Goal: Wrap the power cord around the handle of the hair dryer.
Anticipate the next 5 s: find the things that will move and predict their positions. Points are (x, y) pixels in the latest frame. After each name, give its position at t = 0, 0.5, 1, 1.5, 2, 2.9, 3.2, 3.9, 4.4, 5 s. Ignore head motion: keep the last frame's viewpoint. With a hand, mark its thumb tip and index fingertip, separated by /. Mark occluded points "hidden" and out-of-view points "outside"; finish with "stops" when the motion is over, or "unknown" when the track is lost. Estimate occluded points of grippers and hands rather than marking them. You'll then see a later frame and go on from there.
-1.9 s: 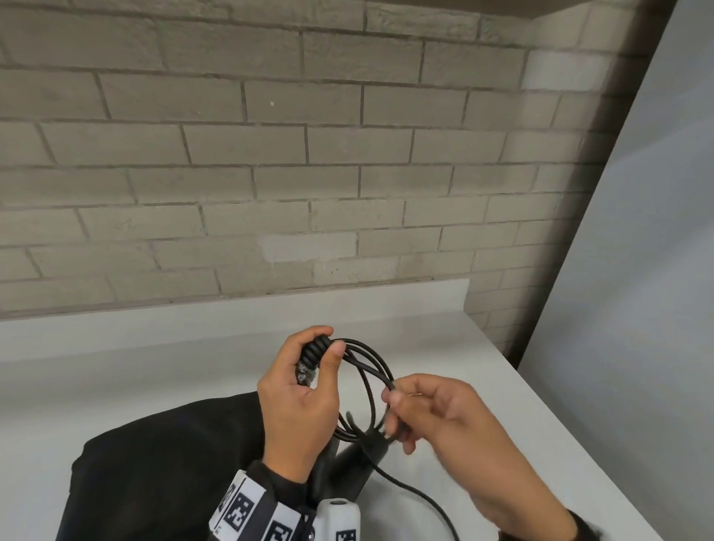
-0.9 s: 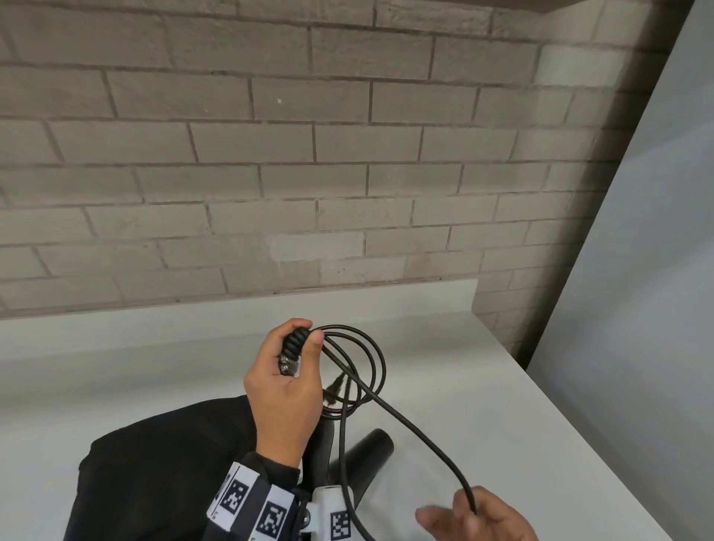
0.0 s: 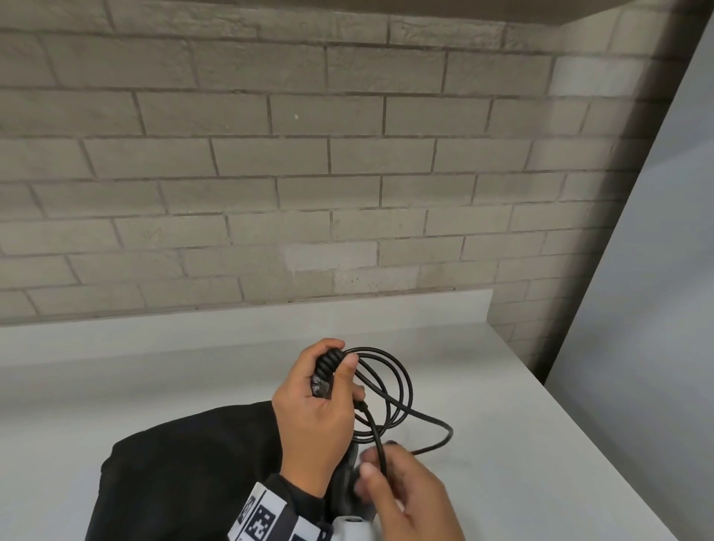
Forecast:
black hair dryer with power cord: (348, 469) (364, 474) (367, 473) (372, 482) (378, 490) (371, 480) (367, 478) (372, 490) (367, 483) (364, 488)
left hand: (352, 353)/(345, 347) (344, 357)/(340, 347) (356, 363)/(350, 349) (403, 399)/(378, 365) (382, 387)/(372, 371) (368, 368)/(368, 353) (365, 368)/(364, 359) (358, 359)/(353, 340) (352, 356)/(352, 346) (347, 357)/(344, 348)
right hand: (356, 477)/(356, 477) (452, 482)/(473, 518) (407, 426)/(408, 396) (397, 332)/(394, 328) (388, 352)/(391, 380) (385, 416)/(396, 384) (387, 416)/(383, 404) (404, 381)/(384, 392) (387, 442)/(380, 432) (393, 509)/(411, 499)

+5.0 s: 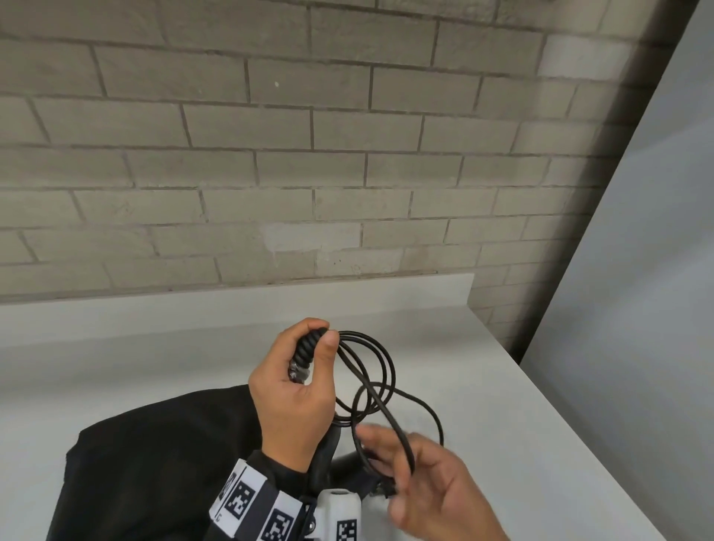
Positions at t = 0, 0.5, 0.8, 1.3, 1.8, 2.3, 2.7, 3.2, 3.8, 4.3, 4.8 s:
black hair dryer with power cord: (346, 469) (347, 449) (340, 444) (348, 451) (337, 449) (346, 452) (346, 453) (347, 450) (356, 465) (351, 459) (344, 461)
left hand: (329, 337)/(327, 328) (310, 327)/(309, 320) (309, 325)/(306, 318) (328, 333)/(324, 326) (321, 331)/(316, 323) (325, 332)/(320, 323) (331, 336)/(323, 326) (346, 345)/(333, 328) (364, 360)/(352, 347) (354, 349)/(347, 339) (353, 342)/(341, 333)
right hand: (374, 488)/(392, 478) (426, 533)/(413, 499) (436, 500)/(447, 528) (466, 428)/(486, 422) (353, 453)/(346, 459) (448, 496)/(446, 514) (398, 414)/(418, 372) (390, 331)/(384, 318) (378, 330)/(366, 347) (362, 406)/(368, 396) (377, 383)/(383, 367)

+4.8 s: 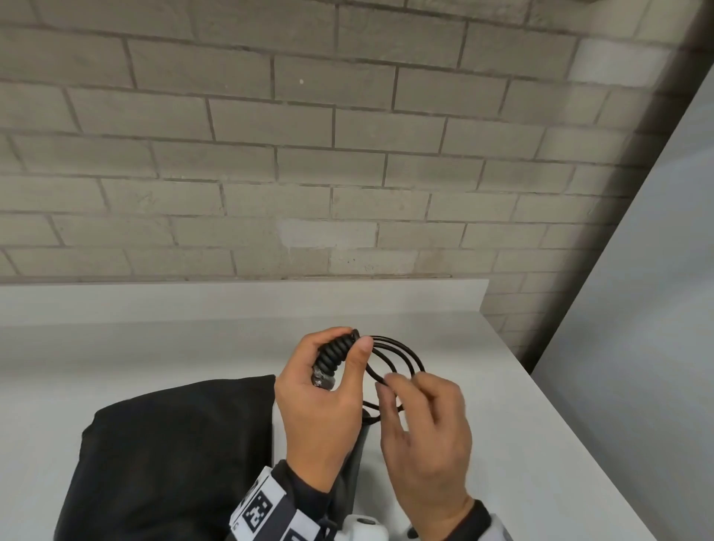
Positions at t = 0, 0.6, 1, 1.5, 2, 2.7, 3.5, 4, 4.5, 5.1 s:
black hair dryer with power cord: (353, 463) (362, 466) (357, 458) (362, 471) (354, 462) (352, 461) (351, 459) (355, 458) (355, 451) (343, 442)
left hand: (367, 345)/(355, 335) (358, 342)/(355, 327) (356, 342)/(351, 328) (366, 348)/(359, 333) (337, 330)/(331, 317) (337, 332)/(332, 318) (322, 327)/(316, 314) (330, 334)/(323, 317) (345, 342)/(340, 325) (342, 336)/(333, 326)
right hand: (388, 387)/(395, 371) (398, 361)/(396, 386) (383, 398)/(380, 401) (449, 385)/(414, 399) (440, 448)/(410, 423) (522, 500)/(474, 452) outside/(428, 521) (501, 430)/(480, 424) (462, 460)/(474, 460) (349, 451)/(341, 453)

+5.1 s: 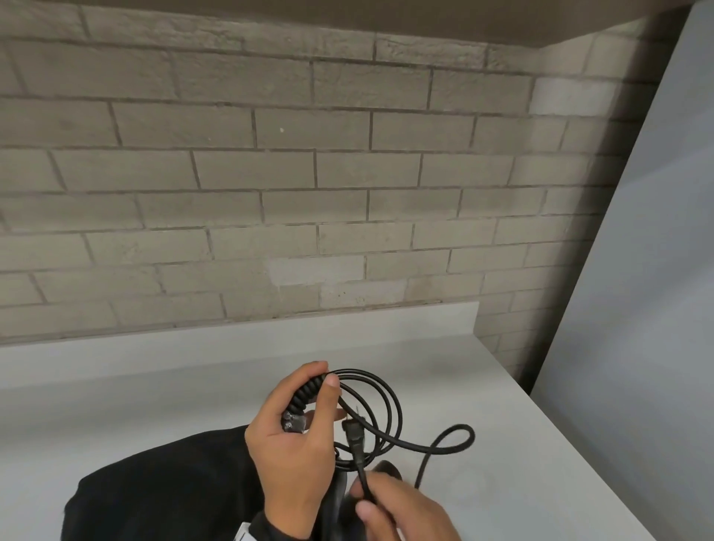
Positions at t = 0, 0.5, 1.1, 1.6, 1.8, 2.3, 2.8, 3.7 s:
black hair dryer with power cord: (346, 496) (351, 502) (347, 502) (372, 524) (369, 522) (364, 516) (361, 495) (349, 499)
left hand: (337, 380)/(327, 370) (327, 386)/(323, 369) (332, 377)/(326, 368) (388, 425)/(372, 395) (392, 438)/(366, 398) (361, 400)/(347, 384) (356, 386)/(357, 368) (336, 382)/(338, 366)
right hand: (352, 506)/(344, 510) (444, 503)/outside (370, 477)/(373, 471) (392, 344)/(383, 347) (385, 353)/(380, 353) (359, 452)/(359, 417) (378, 426)/(366, 419) (362, 417)/(361, 421)

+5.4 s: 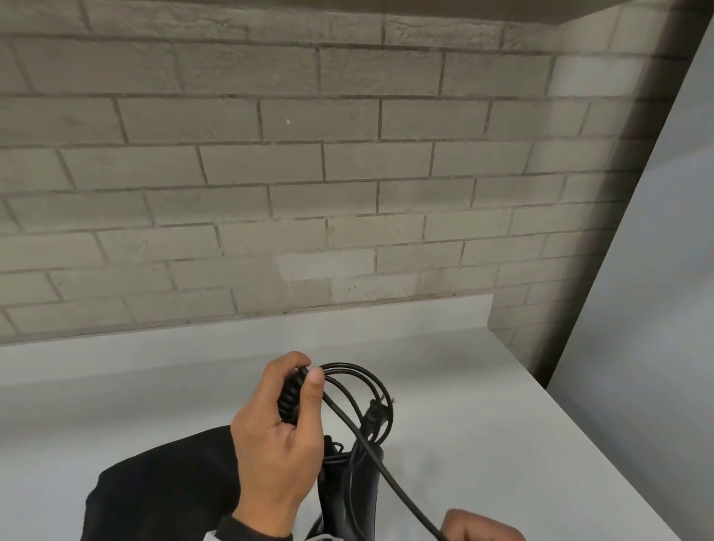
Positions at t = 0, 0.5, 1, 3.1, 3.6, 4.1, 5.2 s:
black hair dryer with power cord: hidden hidden hidden (361, 455) (351, 470) (362, 476) (347, 481)

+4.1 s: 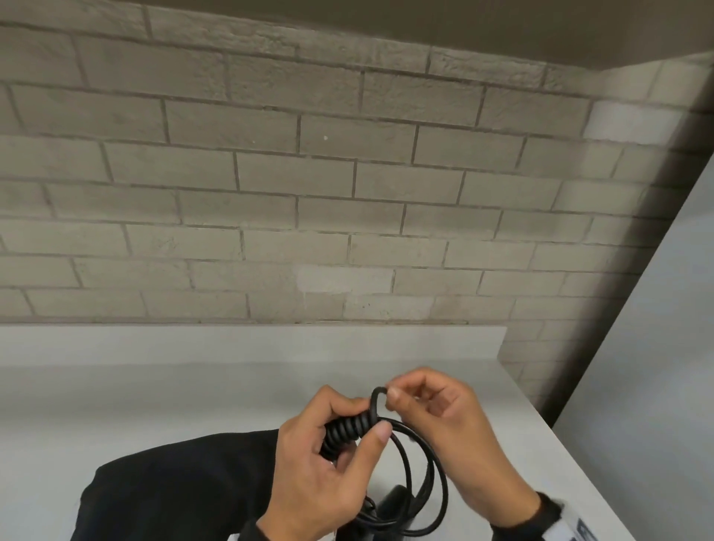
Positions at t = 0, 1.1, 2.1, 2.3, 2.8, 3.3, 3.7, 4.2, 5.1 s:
black hair dryer with power cord: (382, 515) (362, 517) (360, 536) outside outside outside outside outside outside
left hand: (392, 435)/(369, 423) (374, 407)/(359, 408) (387, 420)/(377, 399) (379, 429)/(367, 407) (365, 446)/(352, 428) (351, 457)/(339, 443) (340, 453)/(327, 439) (342, 463)/(328, 452) (342, 475)/(328, 462)
right hand: (385, 391)/(386, 396) (379, 448)/(382, 444) (390, 500)/(389, 495) (397, 510)/(400, 497) outside outside outside outside outside

